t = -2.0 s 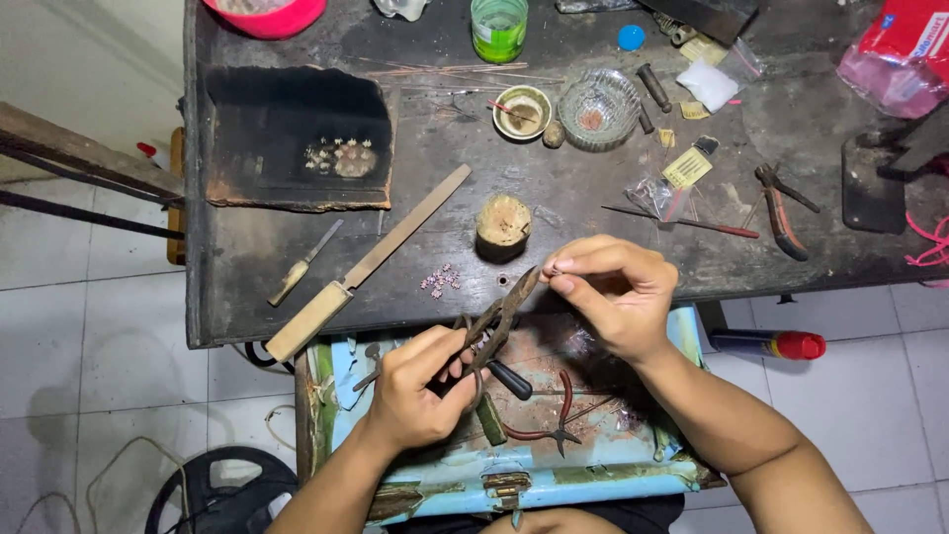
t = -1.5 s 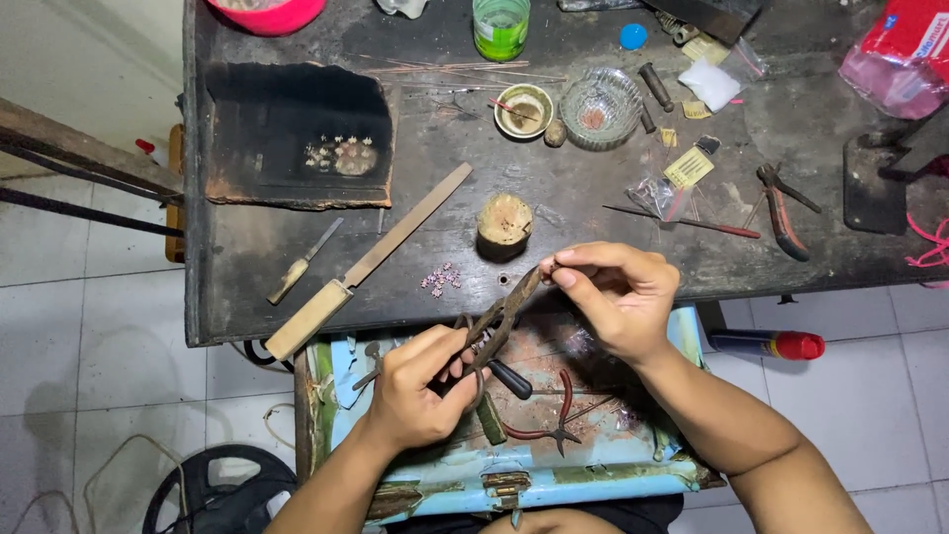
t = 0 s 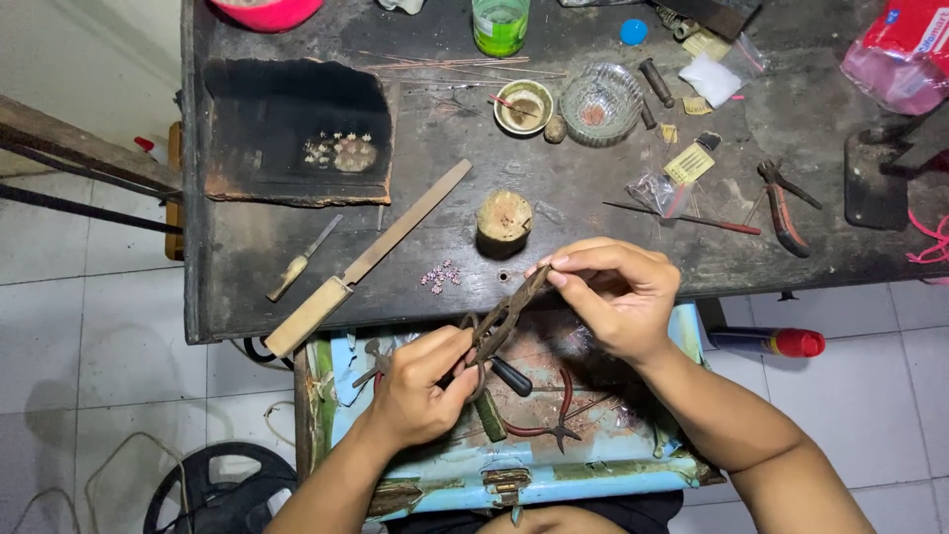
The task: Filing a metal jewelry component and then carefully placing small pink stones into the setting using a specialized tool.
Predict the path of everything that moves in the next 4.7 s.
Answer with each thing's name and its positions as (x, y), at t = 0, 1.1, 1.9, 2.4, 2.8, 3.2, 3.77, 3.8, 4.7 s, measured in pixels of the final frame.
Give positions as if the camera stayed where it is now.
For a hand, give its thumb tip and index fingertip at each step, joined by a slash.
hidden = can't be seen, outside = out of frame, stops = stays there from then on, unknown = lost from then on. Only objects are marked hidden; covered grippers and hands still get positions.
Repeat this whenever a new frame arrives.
rusty metal shears: (500, 319) (430, 305) (397, 290) (420, 292) (480, 302) (495, 306) (495, 308) (495, 307) (497, 317)
small copper jewelry setting: (547, 266) (552, 242) (555, 257) (555, 257) hidden hidden hidden hidden hidden
small copper jewelry setting: hidden hidden hidden (457, 278) (525, 258) (547, 246) (542, 248) (542, 249) (548, 262)
left hand: (478, 365)/(480, 362) (449, 334)/(453, 319) (421, 327)/(426, 313) (438, 322)/(442, 306) (463, 346)/(470, 334) (471, 354)/(476, 350) stops
right hand: (550, 270)/(557, 269) (556, 242)/(553, 230) (483, 295)/(470, 273) (467, 283)/(458, 273) (538, 259)/(533, 252) (558, 250)/(561, 245) (552, 251)/(552, 250) (551, 253)/(551, 250) (553, 269)/(559, 264)

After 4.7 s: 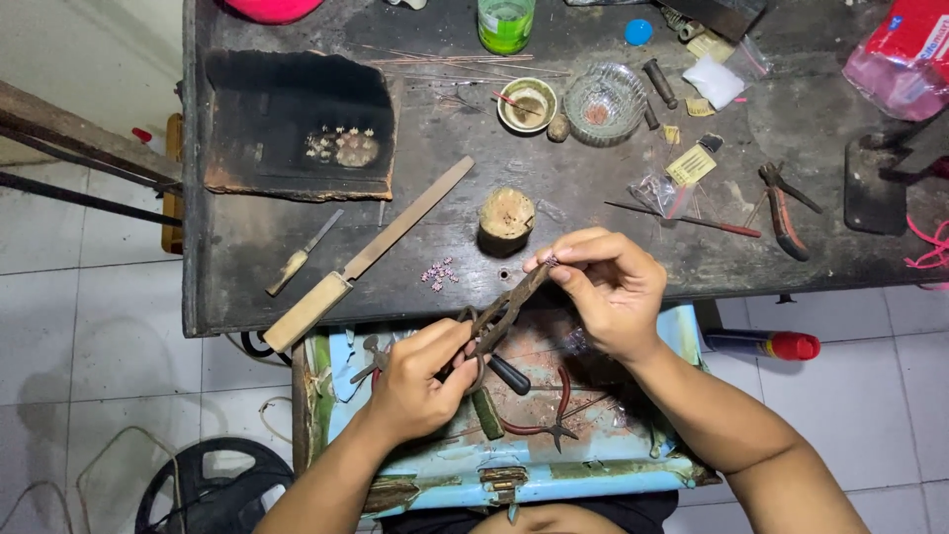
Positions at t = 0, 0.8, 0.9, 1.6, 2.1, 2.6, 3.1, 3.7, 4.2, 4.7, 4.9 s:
small copper jewelry setting: (552, 260) (559, 263) (560, 264) (560, 272) (566, 274) (564, 265) (564, 271) stops
left hand: (471, 356)/(480, 353) (485, 364)/(491, 353) (480, 363)/(492, 348) (477, 366)/(480, 359) (485, 370)/(492, 360) (480, 367)/(481, 352) (470, 359)/(470, 340) (467, 356)/(468, 348) (473, 363)/(476, 355) (484, 365)/(489, 354) (482, 366)/(489, 354)
right hand: (556, 267)/(562, 262) (561, 269)/(586, 276) (562, 273)/(587, 277) (558, 280)/(579, 284) (559, 281)/(586, 285) (567, 273)/(578, 266) (567, 273)/(588, 263) (560, 277)/(570, 273) (558, 278)/(572, 273) (560, 281)/(574, 274) (561, 283)/(581, 280)

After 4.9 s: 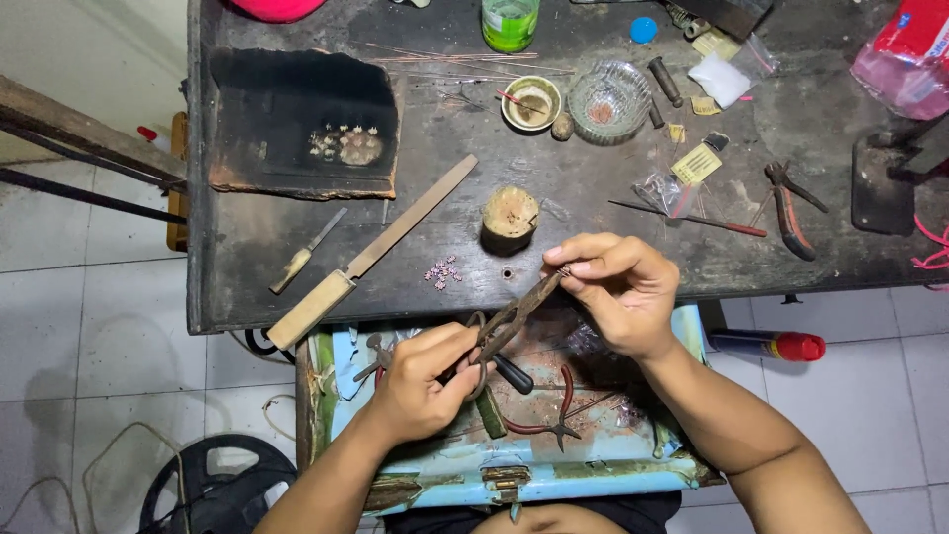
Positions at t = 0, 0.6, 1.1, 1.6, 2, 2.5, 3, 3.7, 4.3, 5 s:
rusty metal shears: (507, 319) (509, 325) (508, 320) (506, 317) (507, 315) (508, 313) (508, 315) (510, 320) (507, 325) (473, 317)
left hand: (486, 364)/(492, 352) (486, 363)/(491, 359) (487, 361)/(496, 337) (484, 360)/(496, 347) (491, 361)/(493, 358) (486, 363)/(487, 353) (486, 362)/(487, 356) (491, 366)/(490, 357) (493, 367)/(488, 370) (475, 361)/(483, 333)
right hand: (565, 281)/(585, 278) (567, 281)/(587, 280) (564, 278)/(584, 274) (565, 275)/(585, 273) (564, 268)/(581, 266) (563, 271)/(581, 268) (566, 273)/(584, 273) (565, 281)/(579, 277) (562, 278)/(581, 276) (577, 274)/(568, 264)

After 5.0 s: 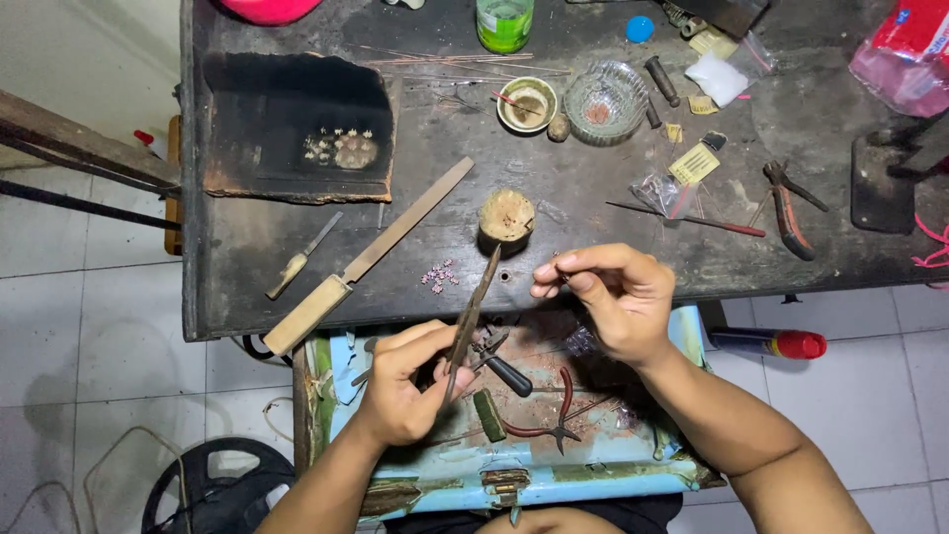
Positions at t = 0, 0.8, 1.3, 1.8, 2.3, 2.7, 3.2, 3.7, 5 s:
rusty metal shears: (469, 322) (471, 314) (453, 296) (439, 294) (444, 286) (433, 287) (424, 280) (414, 282) (439, 299)
small copper jewelry setting: (560, 273) (560, 249) (547, 257) (554, 272) stops
left hand: (471, 366)/(479, 337) (474, 357)/(474, 341) (460, 340)/(464, 323) (453, 326)/(452, 310) (454, 321)/(454, 312) (439, 320)/(440, 314) (435, 318)/(433, 318) (428, 320)/(428, 317) (450, 334)/(449, 316)
right hand: (572, 277)/(563, 268) (557, 248)/(556, 239) (549, 252)/(547, 247) (628, 289)/(615, 250) (691, 229)/(686, 209) (727, 233)/(722, 218) (715, 252)/(714, 240) unknown

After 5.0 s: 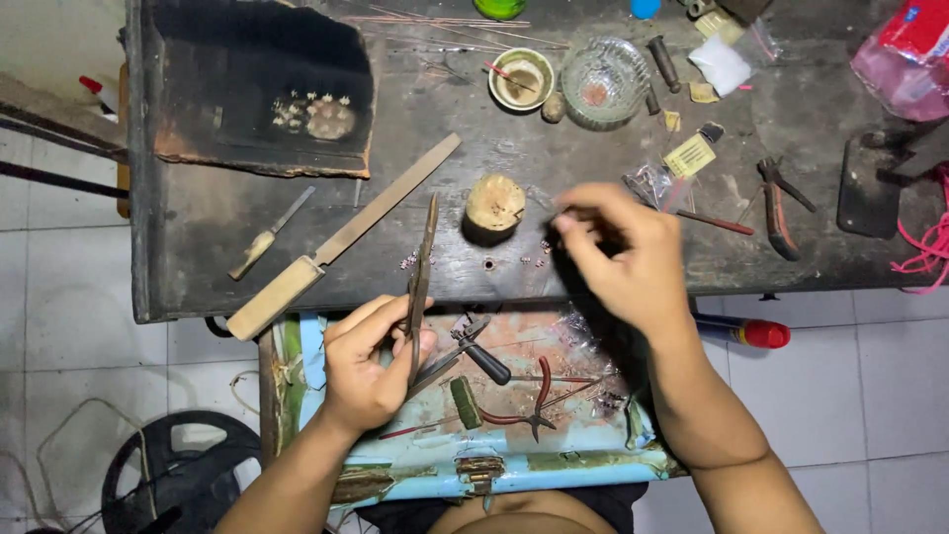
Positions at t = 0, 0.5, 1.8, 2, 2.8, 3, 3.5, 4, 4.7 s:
rusty metal shears: (420, 288) (424, 290) (438, 295) (436, 293) (491, 307) stops
left hand: (430, 326)/(430, 306) (434, 329)/(436, 310) (441, 336)/(441, 318) (439, 335)/(441, 321) (465, 357)/(461, 347) (465, 358)/(459, 348) (459, 356)/(457, 337) (459, 360)/(460, 343) (463, 361)/(459, 361)
right hand: (565, 221)/(564, 205) (530, 254)/(525, 236) (541, 251)/(552, 232) (535, 256)/(540, 229) (547, 262)/(555, 245) (544, 267)/(555, 247) (561, 253)/(553, 241) (552, 263)/(561, 256) (544, 267)/(557, 271)

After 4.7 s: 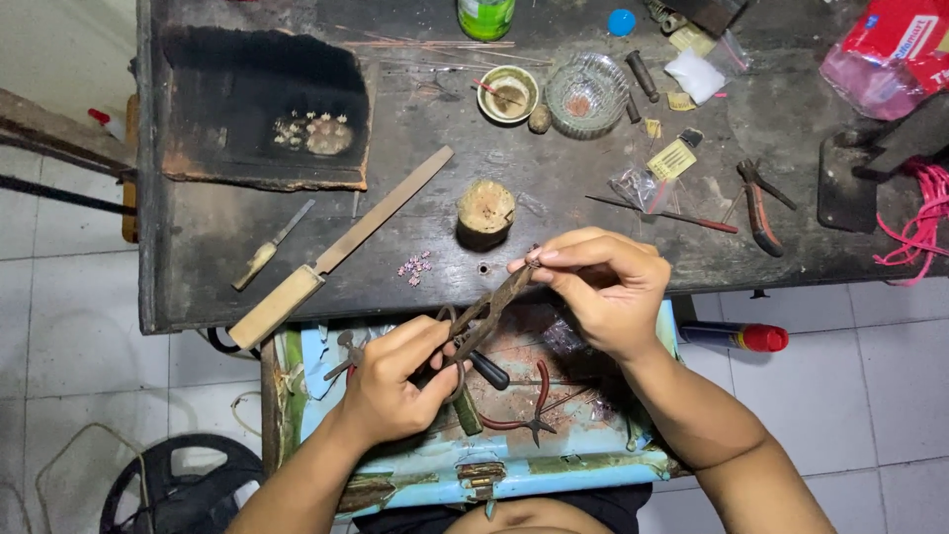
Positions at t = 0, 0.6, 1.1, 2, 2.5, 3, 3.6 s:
left hand: (459, 360)/(455, 359) (460, 362)/(455, 359) (464, 362)/(470, 355) (454, 348)/(448, 329) (455, 349)/(448, 330) (455, 351)/(453, 334) (458, 362)/(465, 347)
right hand: (533, 265)/(546, 267) (539, 271)/(555, 280) (539, 270)/(566, 282) (545, 273)/(561, 267) (532, 278)/(547, 274) (526, 277)/(540, 276) (540, 280)/(563, 284)

